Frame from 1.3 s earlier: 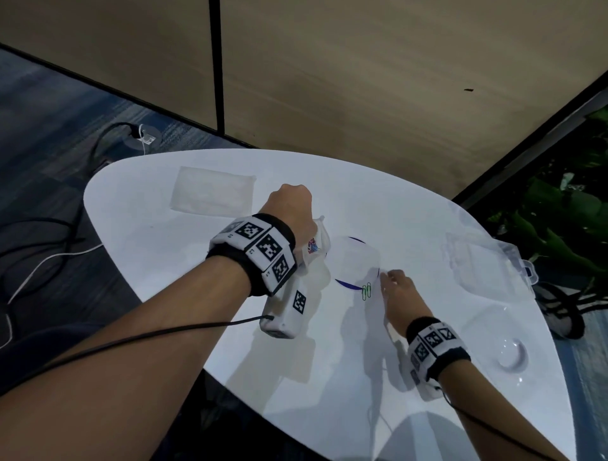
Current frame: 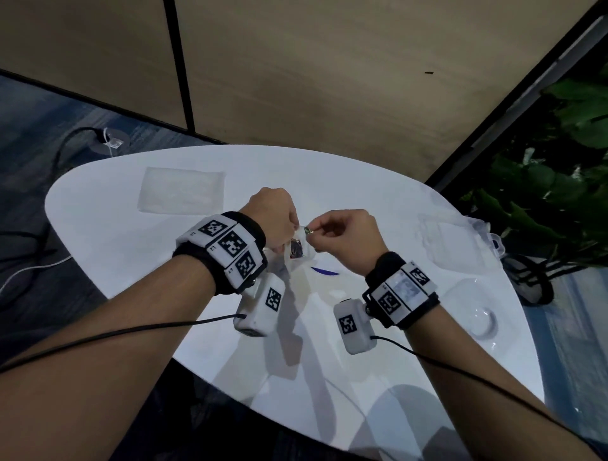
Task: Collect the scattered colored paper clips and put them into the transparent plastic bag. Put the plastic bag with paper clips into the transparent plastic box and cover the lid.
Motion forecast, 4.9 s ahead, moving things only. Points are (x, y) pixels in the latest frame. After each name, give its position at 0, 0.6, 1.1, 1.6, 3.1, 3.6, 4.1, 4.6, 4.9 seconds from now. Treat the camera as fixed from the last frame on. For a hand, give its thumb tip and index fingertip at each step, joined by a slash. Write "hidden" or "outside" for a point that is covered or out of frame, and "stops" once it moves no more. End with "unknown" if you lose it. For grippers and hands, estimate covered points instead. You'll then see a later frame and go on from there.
transparent bag with colored paper clips: (297, 250) (352, 316) (328, 294) (271, 278) (344, 311) (334, 300) (349, 274) stops
empty flat plastic bag: (181, 191) (181, 191) (181, 191) (181, 191) (181, 191) (181, 191) (181, 191) (182, 197) (184, 213)
transparent plastic box: (457, 244) (457, 244) (457, 244) (457, 244) (457, 244) (457, 244) (457, 244) (450, 246) (420, 258)
left hand: (288, 223)/(296, 232) (359, 270)/(364, 269) (327, 255)/(333, 262) (261, 235)/(272, 246) (366, 273)/(369, 270) (362, 266)/(357, 270) (298, 229)/(299, 223) (239, 218)/(226, 198) (225, 232)/(225, 203)
right hand: (313, 238)/(312, 233) (372, 289)/(375, 301) (351, 266)/(342, 263) (276, 232)/(274, 231) (360, 283)/(359, 291) (360, 274)/(355, 283) (387, 256)/(385, 250) (428, 272)/(427, 259) (403, 285)/(398, 273)

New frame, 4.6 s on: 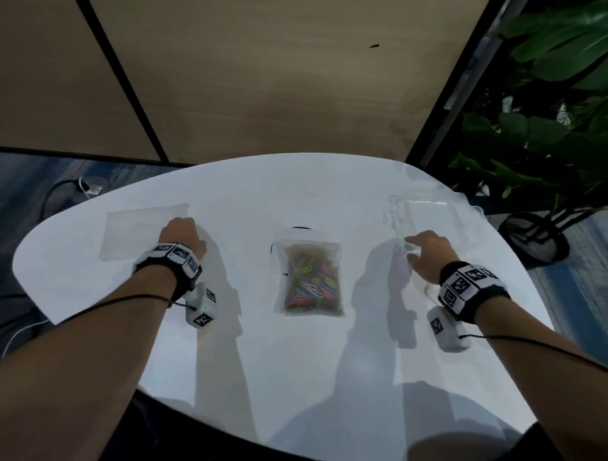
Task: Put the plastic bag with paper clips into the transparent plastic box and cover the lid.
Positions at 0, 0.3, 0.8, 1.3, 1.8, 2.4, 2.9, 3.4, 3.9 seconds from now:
empty flat plastic bag: (143, 231) (144, 247) (312, 239) (390, 286) (399, 282) hidden hidden hidden hidden
transparent plastic box: (431, 221) (399, 241) (381, 298) (391, 303) stops
transparent lid with round dome: (478, 292) (478, 292) (478, 292) (468, 297) (480, 305) (388, 278) (383, 287) (391, 301) (393, 302)
left hand: (204, 239)/(188, 222) (189, 256)/(185, 227) (281, 256)/(296, 245) (371, 291)/(379, 287) (379, 277)/(404, 244) (330, 267)/(333, 260) (348, 295)/(333, 280) (356, 295)/(354, 290) (349, 301)/(346, 301)
right hand: (410, 253)/(408, 240) (381, 273)/(377, 261) (423, 304)/(400, 302) (461, 321)/(503, 275) (497, 313)/(535, 302) (415, 286)/(424, 286) (416, 285)/(428, 271) (424, 303)/(426, 304) (429, 289)/(434, 283)

